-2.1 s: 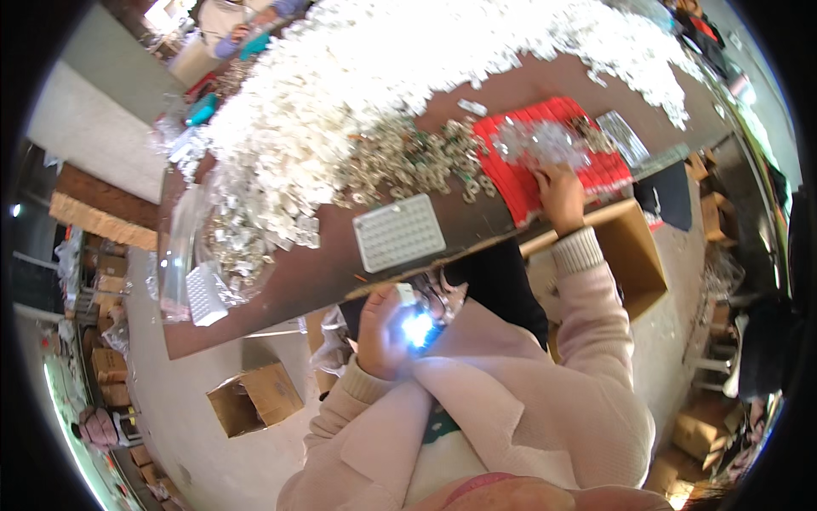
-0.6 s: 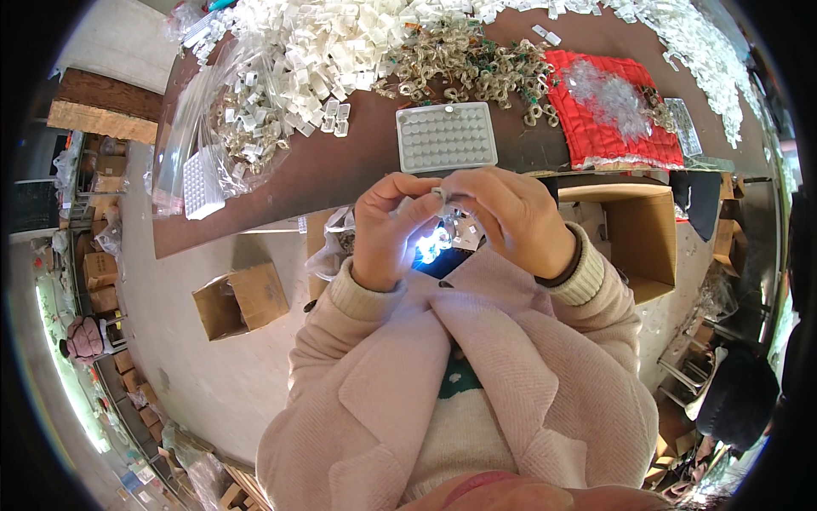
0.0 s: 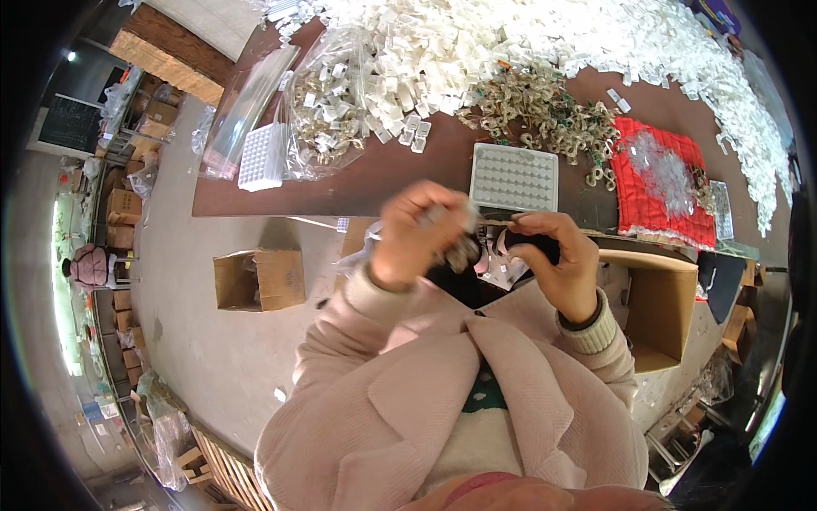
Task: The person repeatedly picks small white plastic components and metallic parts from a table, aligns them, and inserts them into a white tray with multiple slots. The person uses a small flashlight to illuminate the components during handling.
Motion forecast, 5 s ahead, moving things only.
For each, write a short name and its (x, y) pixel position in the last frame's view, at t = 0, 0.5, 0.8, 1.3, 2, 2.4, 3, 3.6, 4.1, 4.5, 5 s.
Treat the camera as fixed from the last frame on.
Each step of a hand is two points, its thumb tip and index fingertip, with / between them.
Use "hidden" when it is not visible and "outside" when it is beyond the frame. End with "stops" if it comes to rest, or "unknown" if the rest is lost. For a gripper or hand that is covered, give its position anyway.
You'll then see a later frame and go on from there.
white hinged battery case: hidden hidden (414, 125) (507, 225) (466, 204) (483, 176) (473, 180) (471, 195) (458, 185) stops
coiled LED wire string: hidden hidden hidden hidden (508, 46) (508, 181) (507, 195) (525, 218) (512, 218) (510, 211) (493, 225)
left hand: (458, 211)/(458, 204) (415, 145)/(408, 140) (426, 149)/(424, 144) (496, 236)/(499, 216) (459, 222)/(463, 206) (484, 198)/(474, 180) (476, 203)/(468, 188) (478, 223)/(465, 204) (461, 213)/(445, 203) (458, 213)/(448, 201) (447, 202)/(443, 194)
right hand: (517, 241)/(523, 224) (528, 236)/(527, 224) (524, 231)/(528, 215) (523, 217)/(521, 205) (523, 47)/(521, 42) (523, 178)/(521, 167) (516, 203)/(515, 181) (503, 215)/(499, 203) (486, 224)/(485, 197) (489, 217)/(502, 200) (471, 227)/(485, 208)

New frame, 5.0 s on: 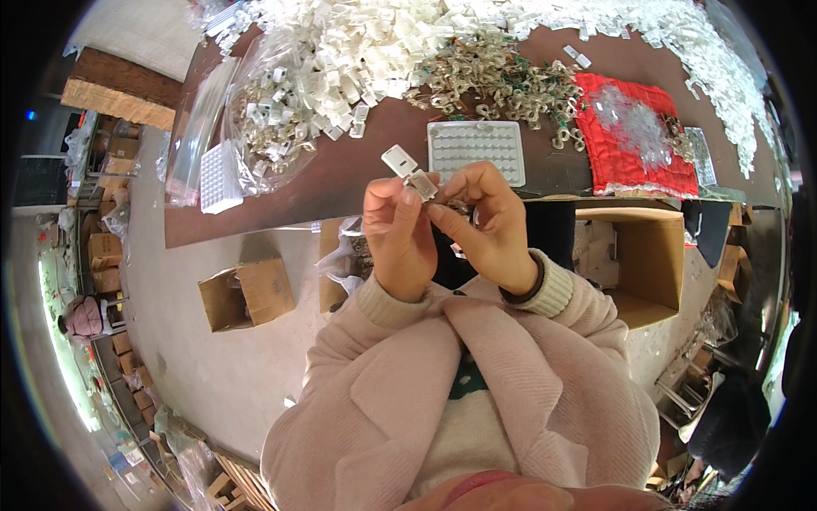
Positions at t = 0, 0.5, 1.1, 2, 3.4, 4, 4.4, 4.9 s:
white hinged battery case: (408, 171) (420, 167) (425, 163) (425, 172) (415, 169) (417, 169) (439, 180) (432, 195)
coiled LED wire string: (456, 208) (444, 212) (448, 209) (435, 227) (431, 227) (433, 230) (440, 241) (442, 239)
left hand: (403, 193)/(398, 185) (413, 187)/(412, 176) (417, 186)/(419, 175) (417, 188)/(421, 182) (401, 185)/(410, 182) (403, 187)/(413, 182) (422, 194)/(428, 185) (401, 190)/(427, 174)
right hand: (433, 214)/(445, 192) (490, 128)/(486, 114) (455, 180)/(447, 166) (444, 186)/(427, 169) (446, 180)/(430, 166) (438, 209)/(432, 188) (446, 175)/(438, 163) (447, 208)/(437, 196)

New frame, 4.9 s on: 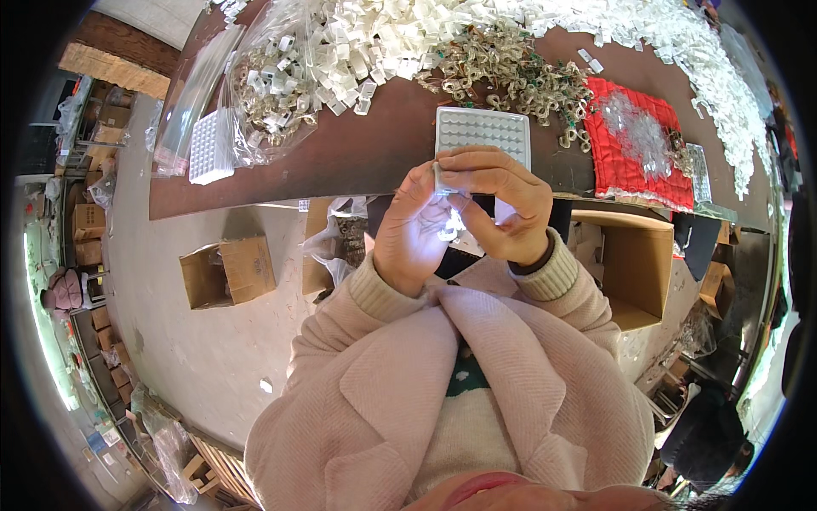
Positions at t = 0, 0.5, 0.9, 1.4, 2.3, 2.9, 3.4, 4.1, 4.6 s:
white hinged battery case: (440, 179) (423, 179) (458, 186) (465, 191) (474, 191) (510, 194) (492, 199) hidden hidden
coiled LED wire string: (446, 226) (426, 229) (465, 219) (471, 227) (473, 225) (506, 228) (480, 235) hidden hidden
left hand: (408, 171)/(435, 158) (398, 181)/(429, 164) (435, 178)/(457, 182) (444, 183)/(461, 182) (461, 186)/(472, 178) (491, 188)/(498, 170) (480, 196)/(480, 180) (308, 86)/(291, 71) (409, 175)/(408, 161)
right hand: (456, 194)/(449, 181) (449, 201)/(441, 184) (622, 155)/(625, 146) (609, 167)/(611, 161) (628, 157)/(628, 151) (546, 197)/(552, 181) (520, 203)/(517, 191) (506, 186)/(512, 169) (503, 177)/(506, 169)

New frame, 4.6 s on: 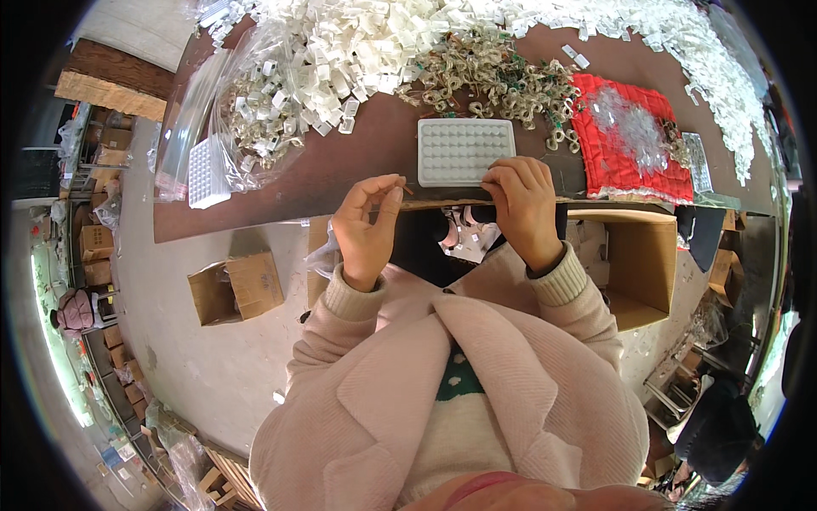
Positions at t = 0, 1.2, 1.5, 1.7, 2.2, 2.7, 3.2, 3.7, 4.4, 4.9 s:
empty white slotted tray: (466, 152) (468, 132) (526, 128) (639, 211) hidden hidden hidden hidden hidden hidden
white hinged battery case: hidden hidden hidden hidden (486, 214) (472, 208) (465, 198) (464, 181) (465, 188) (448, 185)
coiled LED wire string: hidden hidden hidden hidden hidden hidden (550, 126) (556, 148) (502, 200) (485, 202)
left hand: (395, 190)/(393, 177) (386, 196)/(383, 183) (356, 141)/(348, 130) (356, 126)/(341, 119) (465, 228)/(468, 197) (467, 223)/(473, 207) (461, 213)/(464, 200) (458, 206)/(467, 179) (463, 209)/(465, 175) (459, 206)/(457, 179)
right hand: (490, 185)/(492, 178) (485, 169)/(486, 164) (570, 175)/(576, 167) (641, 256)/(648, 251) (512, 230)/(517, 207) (551, 139)/(563, 123) (554, 133)/(560, 123) (552, 158)/(560, 144) (491, 203)/(498, 185) (487, 207)/(488, 192)

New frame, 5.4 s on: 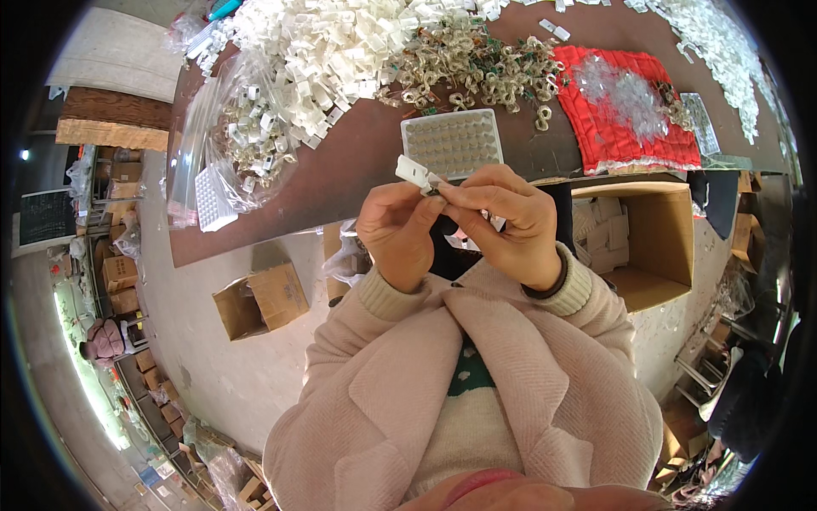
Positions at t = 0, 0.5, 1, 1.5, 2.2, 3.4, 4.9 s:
white hinged battery case: (417, 175) (418, 177) (411, 183) (407, 191) (442, 180) (439, 182) (456, 189)
coiled LED wire string: (453, 195) (460, 204) (440, 219) (435, 229) (456, 233) (454, 232) (449, 239)
left hand: (431, 204)/(414, 188) (424, 209)/(408, 195) (409, 204)/(405, 193) (398, 208)/(399, 197) (432, 202)/(434, 188) (428, 198)/(430, 186) (438, 196)/(450, 186)
right hand: (453, 211)/(445, 192) (450, 204)/(456, 180) (443, 218)/(435, 199) (499, 165)/(494, 154) (468, 199)/(454, 189) (482, 170)/(480, 158) (461, 181)/(460, 171)

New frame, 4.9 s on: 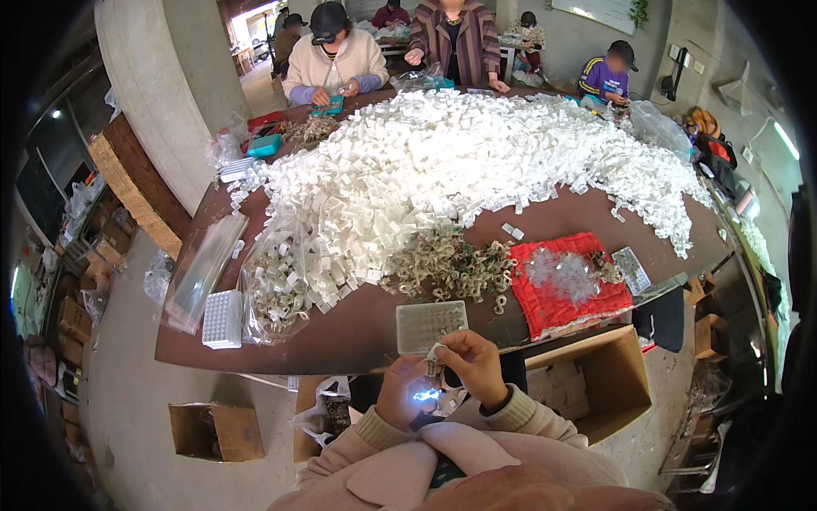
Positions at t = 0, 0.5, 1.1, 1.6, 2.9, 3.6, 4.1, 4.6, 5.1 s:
white hinged battery case: (434, 358) (423, 359) (426, 365) (443, 371) (445, 361) (442, 372) (424, 374) (436, 374) (428, 374)
coiled LED wire string: (426, 395) (427, 389) (430, 397) (445, 395) (443, 387) (444, 392) (431, 398) (441, 398) (439, 395)
coiled LED wire string: (500, 304) (500, 304) (500, 304) (500, 304) (500, 304) (500, 304) (501, 303) (502, 314) (458, 364)
left hand: (420, 362)/(429, 355) (416, 357)/(428, 349) (411, 365)/(423, 361) (431, 369)/(440, 364) (431, 362)/(443, 354) (428, 373)/(430, 365) (412, 370)/(426, 360) (431, 364)/(442, 356) (440, 369)/(445, 355)
right hand: (439, 351)/(437, 344) (431, 373)/(428, 360) (438, 375)/(433, 365) (472, 372)/(470, 357) (457, 357)/(458, 350) (454, 368)/(452, 363) (502, 311)/(507, 299) (507, 328)/(511, 314) (465, 368)/(464, 348)

